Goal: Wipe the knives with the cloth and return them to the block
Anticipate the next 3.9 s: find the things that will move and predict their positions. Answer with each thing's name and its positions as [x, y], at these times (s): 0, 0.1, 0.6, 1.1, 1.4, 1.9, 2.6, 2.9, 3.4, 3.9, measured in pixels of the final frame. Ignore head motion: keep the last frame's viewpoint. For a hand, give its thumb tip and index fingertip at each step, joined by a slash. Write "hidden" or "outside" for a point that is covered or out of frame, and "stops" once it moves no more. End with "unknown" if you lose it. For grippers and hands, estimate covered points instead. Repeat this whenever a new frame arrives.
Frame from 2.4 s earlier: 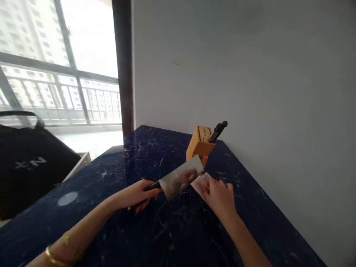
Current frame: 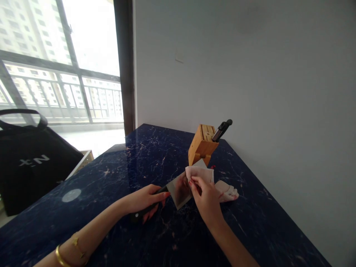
white cloth with red print: [210, 185] [210, 185] [216, 192] [224, 196] [219, 194] [216, 192] [214, 195] [224, 194] [212, 190] [209, 195]
left hand: [169, 193]/[164, 204] [169, 193]/[164, 204] [169, 194]/[164, 205] [169, 196]/[163, 203] [167, 190]/[159, 197] [169, 197]/[163, 197] stops
right hand: [193, 183]/[189, 179] [194, 184]/[190, 179] [203, 184]/[201, 177] [213, 186]/[207, 181] [218, 182]/[215, 176] [197, 180]/[195, 175] [212, 177]/[213, 173] [227, 175]/[232, 174] [192, 181]/[187, 173] [190, 182]/[187, 172]

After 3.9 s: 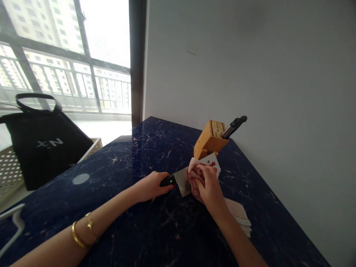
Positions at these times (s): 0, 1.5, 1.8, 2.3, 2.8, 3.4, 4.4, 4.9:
white cloth with red print: [215, 191] [224, 194] [225, 198] [231, 197] [232, 200] [233, 201] [224, 199] [223, 196]
right hand: [197, 176]/[194, 167] [203, 182]/[196, 172] [200, 190]/[191, 182] [208, 187]/[201, 179] [206, 190]/[202, 186] [205, 189]/[200, 182] [200, 179]/[197, 171] [198, 178]/[195, 167]

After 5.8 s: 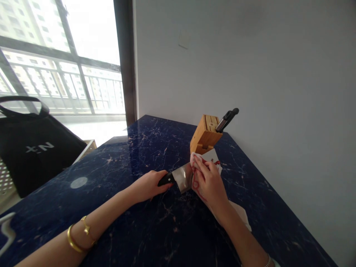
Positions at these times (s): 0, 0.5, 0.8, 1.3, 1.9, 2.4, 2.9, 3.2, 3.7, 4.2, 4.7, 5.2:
white cloth with red print: [213, 189] [213, 188] [215, 190] [218, 186] [217, 186] [217, 188] [214, 187] [217, 191] [219, 192] [217, 192] [222, 192] [220, 191]
right hand: [197, 170]/[194, 156] [201, 168]/[199, 154] [186, 177]/[180, 164] [208, 166]/[205, 152] [218, 162]/[217, 149] [203, 172]/[202, 156] [202, 171]/[200, 161] [193, 180]/[186, 170] [195, 179]/[189, 169] [191, 180]/[187, 170] [199, 177]/[195, 167] [210, 170]/[209, 159]

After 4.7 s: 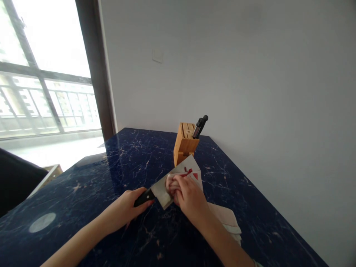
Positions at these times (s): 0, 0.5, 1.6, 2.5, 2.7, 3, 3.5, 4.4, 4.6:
right hand: [180, 187]/[176, 178] [191, 177]/[189, 167] [203, 170]/[201, 158] [179, 182]/[173, 169] [171, 192]/[161, 178] [179, 183]/[175, 168] [180, 188]/[174, 182] [180, 189]/[174, 182] [177, 191]/[171, 184]

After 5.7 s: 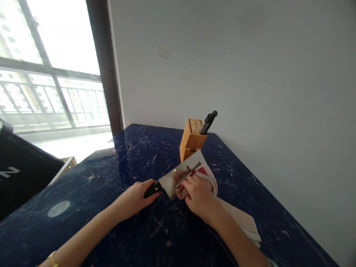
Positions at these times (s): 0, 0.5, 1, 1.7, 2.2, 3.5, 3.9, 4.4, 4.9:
white cloth with red print: [215, 194] [214, 195] [212, 199] [211, 200] [210, 201] [211, 205] [214, 207] [214, 202] [215, 202]
right hand: [189, 191]/[183, 188] [188, 190]/[184, 186] [186, 189]/[180, 179] [197, 178]/[191, 170] [194, 179]/[189, 171] [195, 186]/[190, 181] [195, 187]/[191, 186] [193, 187]/[187, 184] [190, 187]/[185, 182]

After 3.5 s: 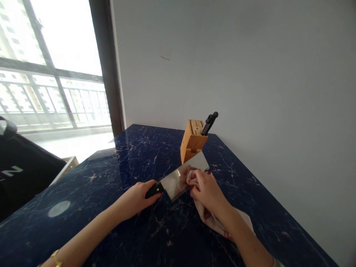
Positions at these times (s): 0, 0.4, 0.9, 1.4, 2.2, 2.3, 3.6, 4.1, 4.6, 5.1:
white cloth with red print: [211, 205] [215, 208] [215, 203] [215, 203] [213, 203] [213, 202] [215, 204] [216, 205] [219, 203] [217, 206]
right hand: [196, 187]/[191, 181] [196, 187]/[191, 187] [194, 188]/[188, 185] [191, 187]/[186, 183] [197, 181]/[192, 176] [199, 179]/[194, 173] [189, 185]/[184, 180] [194, 187]/[190, 185] [195, 183]/[192, 185] [204, 177]/[200, 175]

